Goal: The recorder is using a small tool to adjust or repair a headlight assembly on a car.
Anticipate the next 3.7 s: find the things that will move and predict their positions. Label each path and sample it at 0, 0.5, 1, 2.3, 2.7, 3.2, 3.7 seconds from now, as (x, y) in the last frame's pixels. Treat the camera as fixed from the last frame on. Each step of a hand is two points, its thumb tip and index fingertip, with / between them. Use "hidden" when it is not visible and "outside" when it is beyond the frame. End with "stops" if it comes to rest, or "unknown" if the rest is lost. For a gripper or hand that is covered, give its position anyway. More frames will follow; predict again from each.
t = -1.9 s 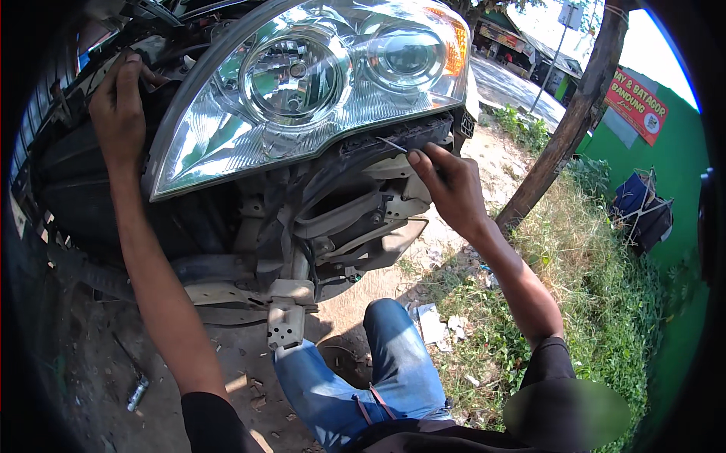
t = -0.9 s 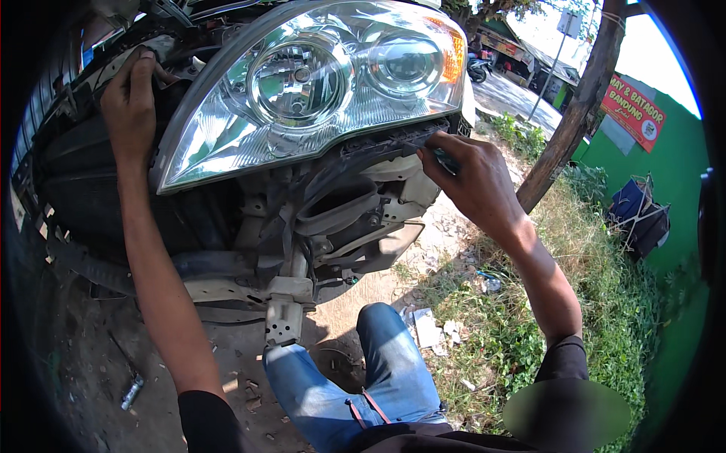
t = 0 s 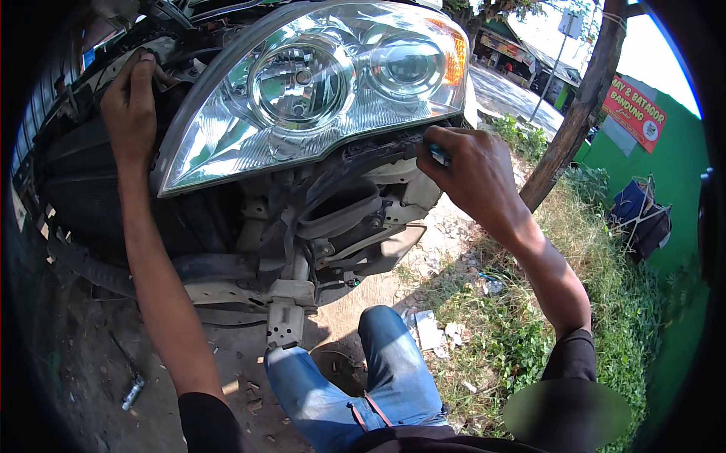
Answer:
small screwdriver with blue-green handle: (434, 153) (427, 151) (409, 145) (443, 148) (424, 147) (443, 151) (439, 146)
right hand: (421, 149)/(435, 151) (415, 152)/(432, 154) (411, 153)/(426, 152) (429, 143)/(439, 147) (414, 147)/(423, 146) (436, 148)/(443, 146) (422, 140)/(428, 145)

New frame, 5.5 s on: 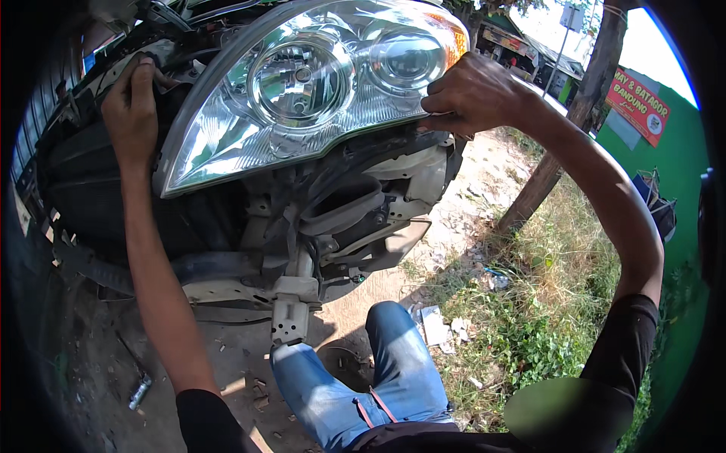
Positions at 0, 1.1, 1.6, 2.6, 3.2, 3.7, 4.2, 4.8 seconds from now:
small screwdriver with blue-green handle: hidden hidden hidden (432, 150) (529, 246) (452, 135) (463, 128) (494, 135)
left hand: (145, 60)/(161, 68) (145, 61)/(160, 66) (147, 58)/(161, 68) (139, 63)/(154, 69) (130, 66)/(145, 79) stops
right hand: (425, 124)/(446, 108) (431, 135)/(403, 127) (418, 140)/(424, 132) (417, 145)/(425, 120) (525, 253)/(532, 242) (456, 142)/(458, 132) (470, 129)/(474, 131) (490, 134)/(496, 140)

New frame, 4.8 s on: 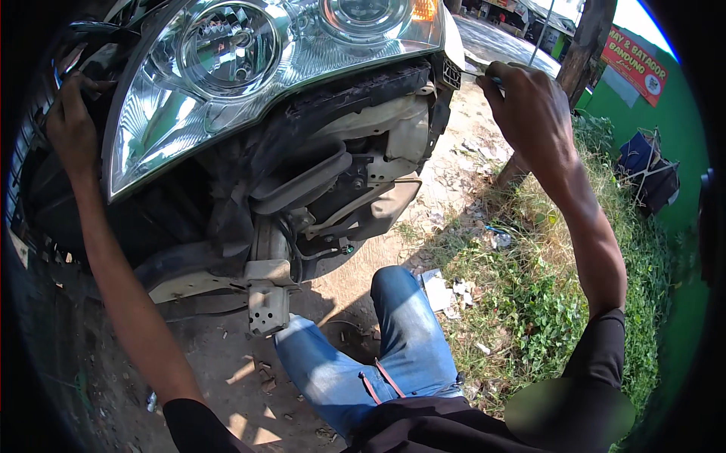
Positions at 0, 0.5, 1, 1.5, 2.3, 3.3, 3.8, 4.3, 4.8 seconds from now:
small screwdriver with blue-green handle: (485, 78) (464, 73) (443, 70) (439, 126) (432, 87) hidden hidden hidden hidden
left hand: (78, 76)/(95, 84) (80, 77)/(97, 79) (85, 80)/(102, 86) (86, 81)/(105, 85) (85, 85)/(104, 91) (83, 89)/(99, 99) (81, 93)/(97, 100) (78, 92)/(95, 102) (81, 87)/(95, 98)
right hand: (480, 77)/(489, 83) (458, 77)/(464, 76) (455, 89)/(440, 76) (458, 135)/(445, 117) (438, 86)/(436, 86) (446, 97)/(446, 98) (444, 96)/(445, 95) (444, 98)/(445, 97) (445, 92)/(445, 92)

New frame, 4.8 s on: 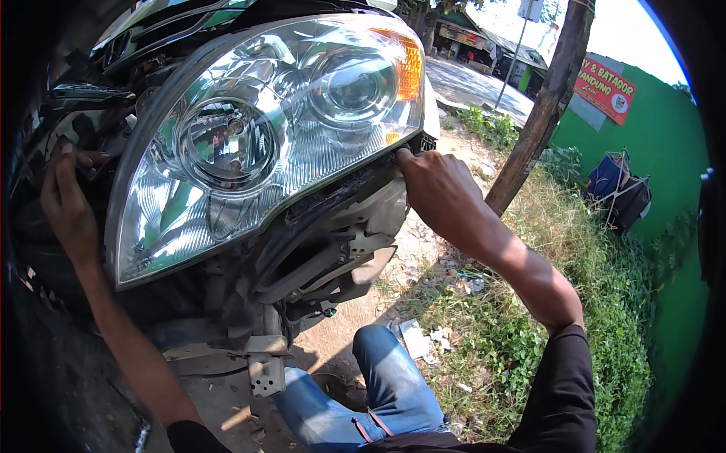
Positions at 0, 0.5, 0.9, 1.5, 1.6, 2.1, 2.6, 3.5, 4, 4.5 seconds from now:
small screwdriver with blue-green handle: hidden (416, 171) (427, 177) (403, 173) (399, 172) (400, 172) (403, 174) hidden hidden hidden
right hand: (418, 175)/(418, 174) (422, 176)/(423, 172) (419, 176)/(419, 168) (408, 176)/(402, 165) (408, 176)/(405, 166) (408, 175)/(404, 166) (411, 178)/(408, 169) (419, 175)/(407, 165) (417, 174)/(413, 170) (406, 168)/(404, 162)

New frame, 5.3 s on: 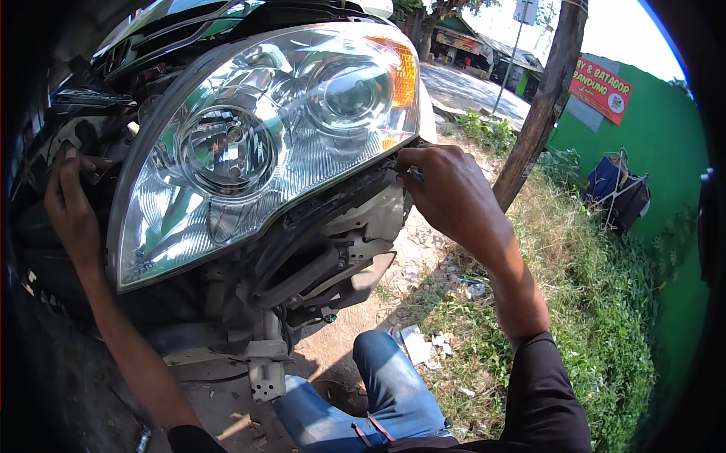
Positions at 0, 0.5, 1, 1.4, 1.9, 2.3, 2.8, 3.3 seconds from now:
small screwdriver with blue-green handle: (411, 173) (407, 179) (397, 208) (428, 169) (415, 177) (419, 181) (425, 187) hidden
right hand: (404, 169)/(404, 168) (408, 171)/(409, 174) (403, 199)/(403, 201) (443, 177)/(433, 163) (406, 173)/(390, 159) (412, 168)/(399, 154) (420, 194)/(407, 165) (434, 183)/(438, 164)

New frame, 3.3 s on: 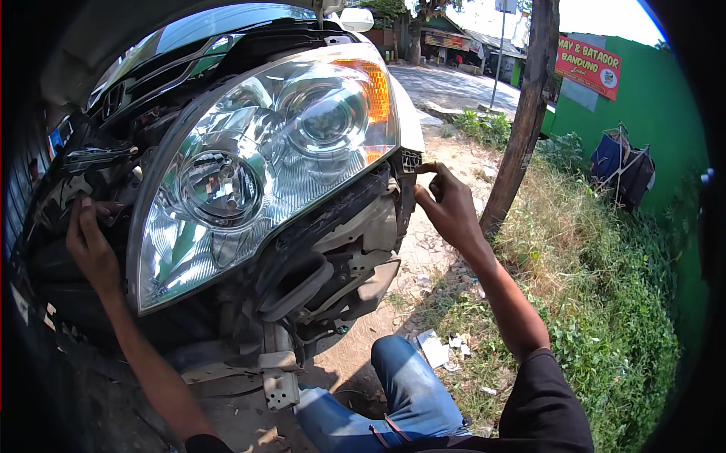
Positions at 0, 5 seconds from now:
right hand: (420, 190)/(423, 171) (446, 200)/(455, 189)

